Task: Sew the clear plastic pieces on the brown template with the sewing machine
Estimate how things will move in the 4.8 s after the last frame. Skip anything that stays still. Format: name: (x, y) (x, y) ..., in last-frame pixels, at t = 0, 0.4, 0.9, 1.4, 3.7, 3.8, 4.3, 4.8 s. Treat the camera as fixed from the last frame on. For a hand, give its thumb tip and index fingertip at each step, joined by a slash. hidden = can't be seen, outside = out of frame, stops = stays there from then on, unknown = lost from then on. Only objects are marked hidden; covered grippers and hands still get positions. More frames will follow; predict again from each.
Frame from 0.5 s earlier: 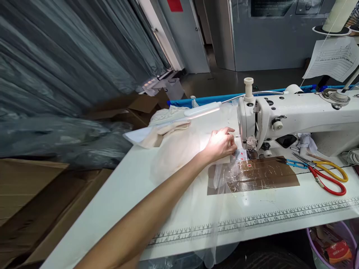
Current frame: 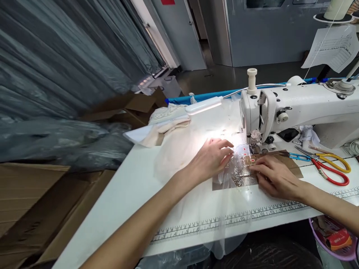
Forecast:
sheer translucent piece: (233, 173) (237, 177) (234, 175) (236, 175) (236, 169) (237, 168) (244, 164) (245, 163)
left hand: (231, 153)/(232, 155) (245, 162)/(249, 154) (247, 154)/(248, 152) (246, 158)/(250, 159) (234, 142)/(239, 139) (239, 159)/(236, 161) (253, 174)/(250, 154) (244, 157)/(245, 158)
right hand: (259, 175)/(248, 170) (253, 170)/(249, 164) (256, 165)/(250, 156) (256, 165)/(251, 156) (259, 153)/(257, 153) (259, 154)/(256, 153) (259, 155)/(257, 152) (262, 153)/(257, 151)

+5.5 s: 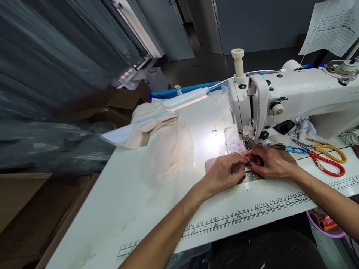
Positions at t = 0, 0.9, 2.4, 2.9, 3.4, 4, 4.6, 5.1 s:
left hand: (243, 165)/(249, 165) (244, 165)/(244, 156) (244, 168)/(243, 157) (245, 169)/(245, 159) (246, 166)/(244, 157) (246, 168)/(244, 157) (245, 164)/(244, 171) (242, 164)/(247, 159)
right hand: (253, 163)/(244, 158) (252, 155)/(253, 157) (251, 168)/(250, 167) (249, 165)/(251, 164) (251, 164)/(249, 163) (251, 165)/(254, 167) (251, 169)/(253, 169) (259, 165)/(260, 163)

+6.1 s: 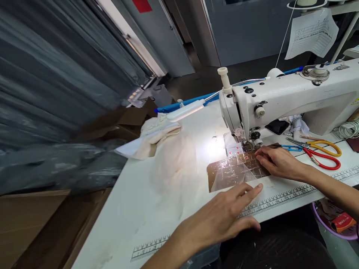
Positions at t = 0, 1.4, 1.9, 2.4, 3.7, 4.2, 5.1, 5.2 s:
sheer translucent piece: (236, 164) (234, 157) (233, 158) (232, 158) (232, 158) (231, 157) (232, 164) (232, 161)
left hand: (260, 221)/(263, 185) (237, 162)/(237, 167) (241, 163)/(240, 164) (239, 162)/(240, 164) (240, 162)/(241, 165) (238, 159)/(234, 169) (229, 154)/(231, 153) (235, 159)/(236, 158)
right hand: (258, 157)/(256, 158) (251, 166)/(244, 158) (245, 163)/(244, 165) (247, 158)/(246, 159) (241, 166)/(242, 169) (235, 166)/(245, 171) (246, 172)/(236, 166) (245, 183)/(235, 182)

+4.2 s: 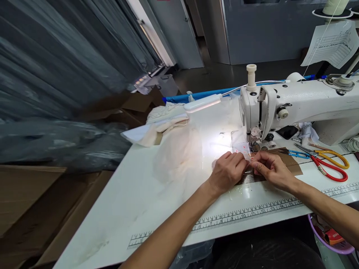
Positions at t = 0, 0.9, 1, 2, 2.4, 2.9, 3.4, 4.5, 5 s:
sheer translucent piece: (241, 155) (240, 163) (240, 160) (241, 155) stops
left hand: (247, 159)/(241, 167) (240, 152)/(241, 151) (244, 158)/(243, 158) (244, 168)/(246, 165) (248, 173)/(251, 168) (248, 173)/(248, 170) (248, 174)/(248, 171) (249, 174)/(251, 170) (249, 174)/(251, 171)
right hand: (247, 165)/(254, 171) (254, 173)/(244, 165) (251, 183)/(241, 181) unknown

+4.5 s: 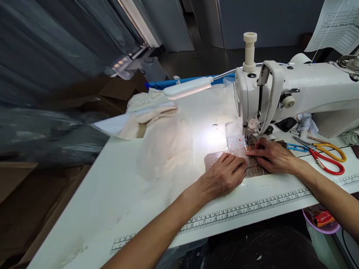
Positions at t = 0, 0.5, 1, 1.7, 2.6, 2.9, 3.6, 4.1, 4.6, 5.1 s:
sheer translucent piece: (237, 152) (237, 152) (236, 152) (236, 151) (236, 150) (236, 149) (235, 146) (235, 144) stops
left hand: (245, 170)/(247, 166) (245, 170)/(247, 167) (244, 170)/(248, 166) (243, 169)/(245, 164) (244, 162)/(243, 153) (243, 162)/(243, 156) (243, 155)/(243, 148) (244, 153)/(246, 144) stops
right hand: (256, 158)/(244, 155) (256, 157)/(245, 153) (259, 155)/(246, 151) (256, 163)/(245, 163) (256, 165)/(245, 163) (255, 165)/(244, 164) (255, 164)/(245, 162) (254, 161)/(245, 158) stops

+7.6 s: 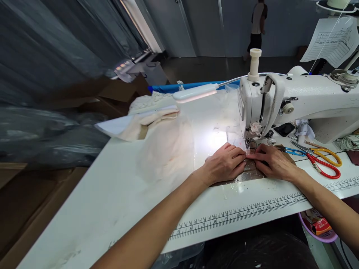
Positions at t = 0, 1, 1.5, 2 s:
sheer translucent piece: (237, 146) (235, 141) (234, 137) (232, 135)
left hand: (246, 161)/(246, 161) (245, 162)/(245, 156) (246, 162)/(245, 150) (246, 163)/(244, 146)
right hand: (255, 160)/(245, 158) (257, 159)/(248, 154) (255, 153)/(250, 152) (260, 148)/(258, 147)

